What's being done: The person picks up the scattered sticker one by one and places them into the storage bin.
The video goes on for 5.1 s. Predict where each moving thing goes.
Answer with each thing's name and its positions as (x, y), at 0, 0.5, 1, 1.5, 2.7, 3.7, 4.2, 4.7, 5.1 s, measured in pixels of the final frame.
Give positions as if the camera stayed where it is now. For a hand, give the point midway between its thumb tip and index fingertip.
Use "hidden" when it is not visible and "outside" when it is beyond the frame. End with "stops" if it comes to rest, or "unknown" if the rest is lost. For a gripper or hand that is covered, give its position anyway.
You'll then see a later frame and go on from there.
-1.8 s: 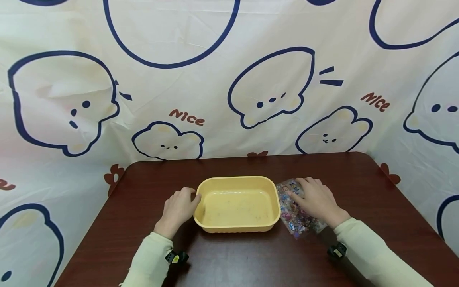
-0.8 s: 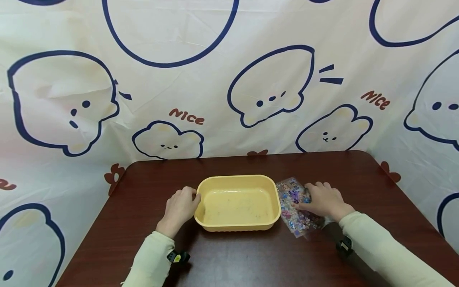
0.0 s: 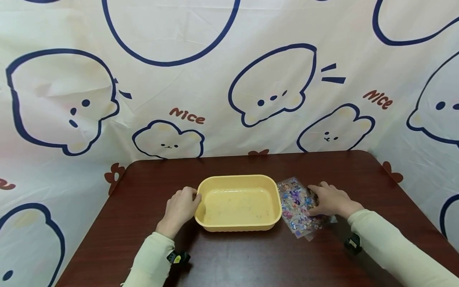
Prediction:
clear sticker sheet with purple and blue ponies: (306, 206) (306, 205) (306, 202) (306, 202) (311, 206) (315, 201) (314, 196) (313, 192) (311, 185)
right hand: (303, 201) (304, 201) (305, 199) (307, 198) (316, 195) (323, 191) (324, 186) (325, 181) (325, 180)

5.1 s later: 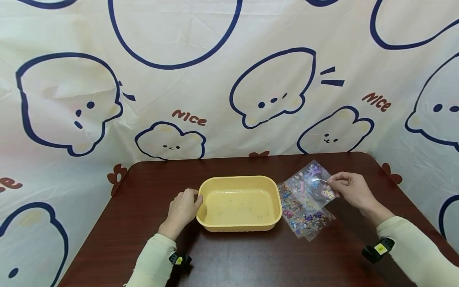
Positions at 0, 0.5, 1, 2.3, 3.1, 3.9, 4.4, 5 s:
clear sticker sheet with purple and blue ponies: (311, 186) (306, 181) (298, 180) (277, 188) (266, 193) (256, 197) (252, 201) (248, 206)
right hand: (325, 181) (320, 179) (312, 180) (287, 188) (273, 191) (264, 197) (264, 201) (262, 203)

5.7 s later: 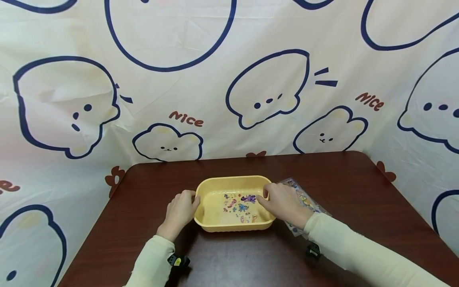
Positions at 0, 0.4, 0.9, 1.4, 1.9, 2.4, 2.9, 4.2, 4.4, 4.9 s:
right hand: (257, 199) (259, 198) (265, 195) (273, 195) (282, 196) (289, 196) (291, 195) (297, 200) stops

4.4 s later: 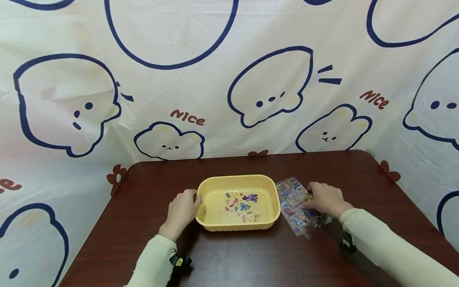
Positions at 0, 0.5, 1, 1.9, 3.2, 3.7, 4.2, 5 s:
right hand: (300, 199) (301, 199) (300, 199) (304, 197) (308, 191) stops

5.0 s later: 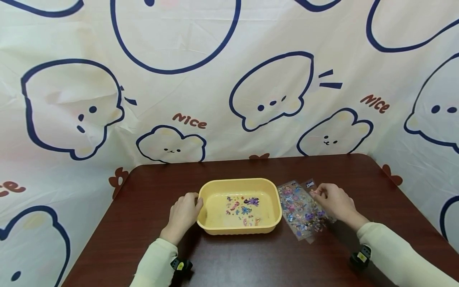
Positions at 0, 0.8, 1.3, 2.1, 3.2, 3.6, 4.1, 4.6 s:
clear sticker sheet with pink and purple stickers: (304, 204) (305, 201) (306, 197) (310, 183) (299, 185) (294, 188) (287, 192) (279, 197)
right hand: (309, 196) (310, 193) (312, 190) (316, 178) (306, 179) (301, 183) (293, 187) (287, 192)

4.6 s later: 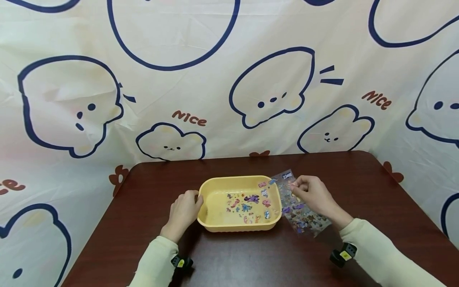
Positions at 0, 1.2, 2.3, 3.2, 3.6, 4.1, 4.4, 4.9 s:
clear sticker sheet with pink and purple stickers: (280, 195) (265, 198) (249, 201) (242, 203) (236, 203) (231, 206) stops
right hand: (287, 190) (274, 189) (254, 196) (245, 197) (243, 197) (236, 200) stops

